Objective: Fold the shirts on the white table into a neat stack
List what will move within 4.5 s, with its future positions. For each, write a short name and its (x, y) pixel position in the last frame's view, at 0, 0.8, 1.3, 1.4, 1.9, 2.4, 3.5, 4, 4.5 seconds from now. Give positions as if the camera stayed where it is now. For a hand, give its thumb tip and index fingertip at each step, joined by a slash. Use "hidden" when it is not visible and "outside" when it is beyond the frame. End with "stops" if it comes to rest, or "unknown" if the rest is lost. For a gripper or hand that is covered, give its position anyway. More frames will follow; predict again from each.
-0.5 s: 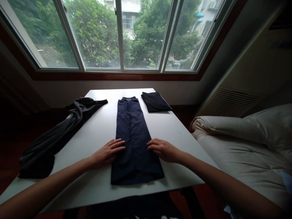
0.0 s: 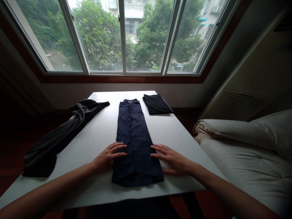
navy blue trousers: (134, 137) (131, 157) (130, 143) (129, 143) (129, 148) (128, 148) (126, 139) (134, 160) (163, 87)
left hand: (119, 161)/(128, 156) (107, 195)/(117, 203) (113, 114)/(117, 119) (115, 117)/(114, 117) (124, 138)/(125, 130) (122, 157)/(127, 145) (108, 149)/(113, 149) (94, 108)/(100, 116) (149, 61)/(147, 68)
right hand: (163, 168)/(152, 156) (164, 201)/(156, 207) (147, 115)/(143, 121) (145, 112)/(144, 115) (128, 146)/(126, 137) (142, 170)/(137, 155) (152, 154)/(145, 152) (205, 103)/(194, 98) (183, 60)/(182, 62)

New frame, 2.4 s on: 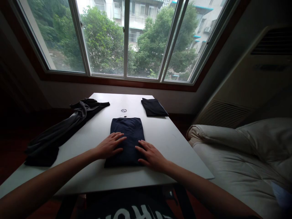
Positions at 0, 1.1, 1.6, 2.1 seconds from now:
navy blue trousers: (127, 141) (128, 130) (141, 130) (160, 90)
left hand: (122, 149)/(127, 139) (113, 139)/(116, 139) (115, 97)/(118, 104) (150, 69)/(148, 74)
right hand: (139, 160)/(136, 147) (149, 144)/(143, 143) (187, 99)/(181, 96) (177, 70)/(176, 72)

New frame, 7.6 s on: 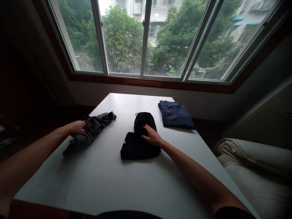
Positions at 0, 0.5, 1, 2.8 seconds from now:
gray shirt: hidden (88, 134) (93, 127) (84, 128)
black polo shirt with striped sleeve: (141, 141) (130, 144) (127, 148) (138, 145)
right hand: (142, 136)/(142, 127) (134, 141)/(132, 132) (135, 158)/(135, 139) (143, 123)/(142, 126)

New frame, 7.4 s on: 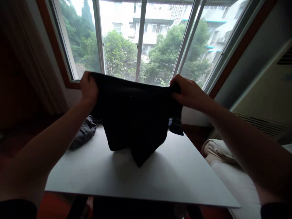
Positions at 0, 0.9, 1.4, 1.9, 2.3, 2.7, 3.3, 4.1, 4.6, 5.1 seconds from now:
black polo shirt with striped sleeve: (135, 116) (125, 118) (129, 156) (130, 155) (132, 148) (132, 145) (127, 150) (130, 151) (129, 150) (131, 146)
left hand: (87, 70)/(91, 70) (94, 53)/(88, 53) (123, 120)/(123, 120) (129, 123)/(128, 120) (128, 118)/(127, 115) (129, 117)/(128, 115) (154, 140)/(155, 132) (148, 140)/(151, 138) (106, 116)/(104, 114) (119, 106)/(119, 108)

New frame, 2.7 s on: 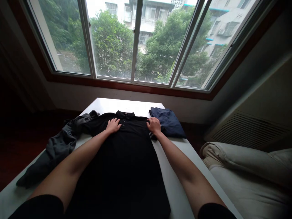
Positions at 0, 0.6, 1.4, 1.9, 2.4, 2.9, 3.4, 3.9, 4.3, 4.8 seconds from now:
black polo shirt with striped sleeve: (123, 163) (117, 171) (120, 175) (120, 169) (121, 168) (127, 169) (125, 164) (123, 163) (124, 164) (119, 163)
left hand: (121, 124)/(120, 120) (153, 161)/(155, 148) (145, 165)/(149, 159) (89, 124)/(86, 122) (107, 111)/(107, 114) (119, 126)/(115, 123) (111, 123)/(109, 119) (115, 123)/(114, 119) (111, 121)/(111, 119) (101, 112)/(99, 112)
right hand: (147, 123)/(146, 121) (158, 124)/(157, 123) (140, 123)/(141, 123) (137, 127)/(140, 123) (137, 128)/(139, 123) (137, 126)/(140, 123) (139, 125)/(141, 121) (142, 124)/(143, 121) stops

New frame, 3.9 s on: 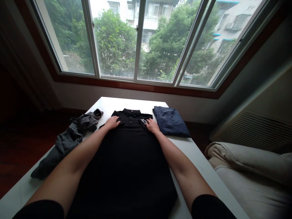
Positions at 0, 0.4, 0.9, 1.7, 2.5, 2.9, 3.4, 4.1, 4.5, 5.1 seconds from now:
left hand: (120, 122)/(119, 118) (116, 120)/(116, 118) (107, 111)/(105, 111) (121, 121)/(118, 118) (123, 121)/(120, 116) (122, 121)/(119, 117) (116, 115)/(117, 116) (120, 121)/(119, 120) (117, 122)/(117, 122) (114, 124)/(115, 124)
right hand: (146, 123)/(147, 120) (146, 124)/(147, 121) (147, 124)/(148, 121) (146, 124)/(148, 120) (143, 123)/(143, 120) (142, 123)/(144, 121) (141, 120)/(142, 121) (143, 123)/(143, 122) (140, 127)/(143, 122) (144, 125)/(145, 124)

